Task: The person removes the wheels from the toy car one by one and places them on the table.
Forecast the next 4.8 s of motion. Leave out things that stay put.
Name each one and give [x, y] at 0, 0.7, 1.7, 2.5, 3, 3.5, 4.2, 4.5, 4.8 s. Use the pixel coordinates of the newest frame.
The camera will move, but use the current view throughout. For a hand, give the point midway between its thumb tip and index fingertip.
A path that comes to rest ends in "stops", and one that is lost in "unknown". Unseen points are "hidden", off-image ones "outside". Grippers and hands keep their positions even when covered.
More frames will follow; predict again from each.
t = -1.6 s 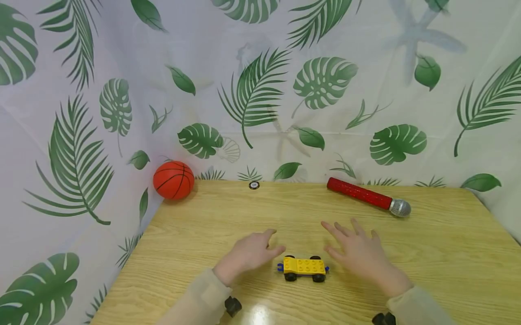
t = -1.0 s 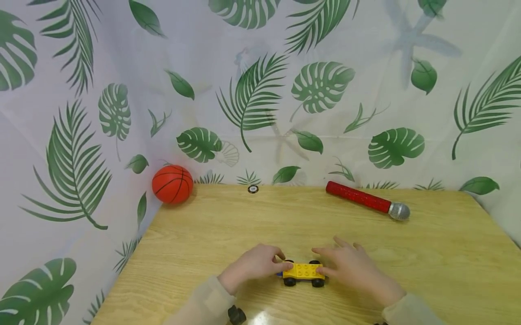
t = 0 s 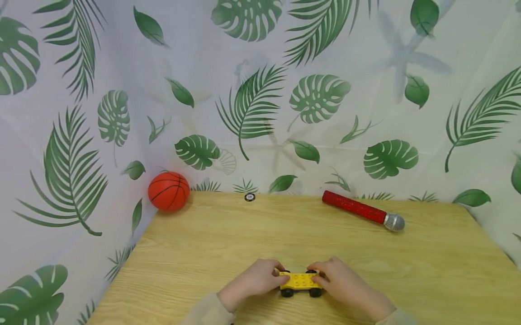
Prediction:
yellow and blue toy car: [300, 282] [299, 272] [297, 257] [299, 253] [296, 252] [293, 246] stops
black toy wheel: [312, 272] [311, 263] [312, 251] [315, 252] [312, 251] [309, 251] [305, 253] stops
black toy wheel: [285, 272] [285, 262] [285, 243] [290, 237] [288, 236] [286, 232] [285, 230] [285, 232] [288, 232]
left hand: [293, 266] [292, 256] [289, 241] [292, 232] [289, 231] [291, 228] [290, 226] [291, 228] [293, 229]
right hand: [313, 267] [312, 258] [316, 245] [314, 244] [310, 244] [308, 245] [304, 245] [303, 248] [303, 249]

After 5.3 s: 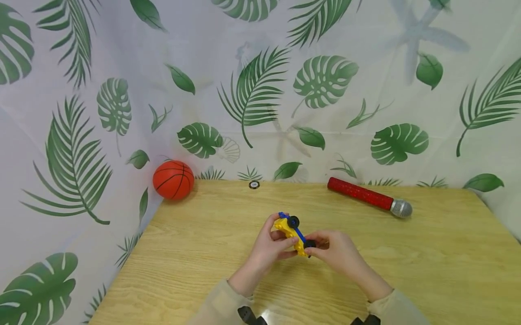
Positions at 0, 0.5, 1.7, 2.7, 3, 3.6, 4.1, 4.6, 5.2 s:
yellow and blue toy car: [293, 236] [293, 236] [297, 241] [296, 239] [292, 236] [290, 232] [287, 230] [284, 230] [283, 229]
black toy wheel: [310, 244] [310, 244] [312, 252] [312, 248] [315, 246] [315, 238] [319, 236] stops
black toy wheel: [293, 222] [294, 222] [298, 228] [298, 225] [292, 221] [287, 216] [282, 214] stops
left hand: [298, 219] [299, 222] [302, 225] [300, 222] [297, 221] [292, 218] [286, 216] [283, 217] [280, 216]
right hand: [308, 238] [308, 237] [311, 246] [313, 243] [314, 243] [316, 231] [320, 226] [323, 228] [327, 231]

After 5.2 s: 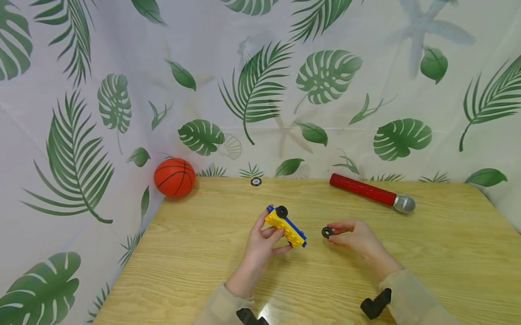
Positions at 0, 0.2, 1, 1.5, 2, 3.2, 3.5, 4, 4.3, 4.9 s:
yellow and blue toy car: [287, 227] [287, 227] [286, 226] [287, 226] [289, 226] [293, 229] [293, 230] [295, 231] stops
black toy wheel: [282, 211] [281, 212] [281, 212] [283, 210] [285, 210] [294, 213] [295, 213] [299, 216] [300, 218] [304, 221]
left hand: [284, 213] [284, 214] [284, 212] [285, 212] [286, 212] [291, 212] [292, 212] [294, 212] stops
right hand: [331, 228] [331, 229] [328, 232] [328, 232] [330, 223] [321, 205] [317, 205] [313, 207] [310, 209] [307, 211]

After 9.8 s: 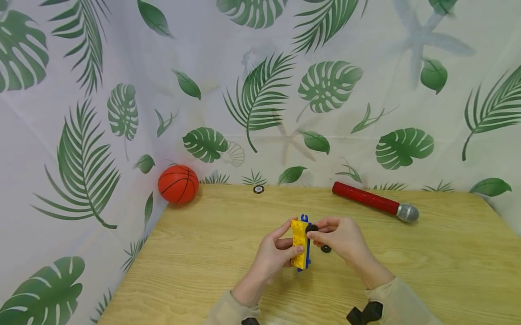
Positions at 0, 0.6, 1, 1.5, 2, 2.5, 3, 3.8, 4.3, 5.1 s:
yellow and blue toy car: [300, 244] [300, 240] [297, 237] [291, 233] stops
black toy wheel: [312, 231] [314, 226] [322, 223] [337, 226] [348, 232] [353, 234] [352, 239] [352, 246] stops
left hand: [304, 224] [300, 223] [296, 220] [291, 218] stops
right hand: [314, 225] [316, 220] [323, 216] [337, 218] [346, 223] [352, 226] [353, 234] [355, 240] [356, 241] [354, 220]

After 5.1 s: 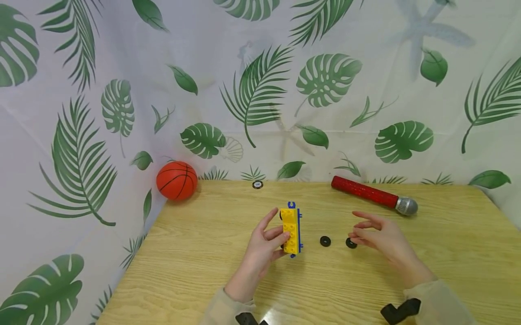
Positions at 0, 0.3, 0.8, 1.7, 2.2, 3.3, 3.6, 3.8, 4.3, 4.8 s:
yellow and blue toy car: [291, 229] [293, 232] [294, 231] [298, 235] [299, 238] [294, 234] [293, 234] [292, 233] [294, 236] [295, 237]
left hand: [289, 215] [293, 219] [296, 220] [302, 227] [301, 227] [293, 219] [294, 219] [295, 217] [297, 217] [299, 219]
right hand: [353, 214] [345, 209] [336, 208] [321, 211] [316, 217] [309, 229] [307, 231] [307, 233] [308, 235] [309, 237]

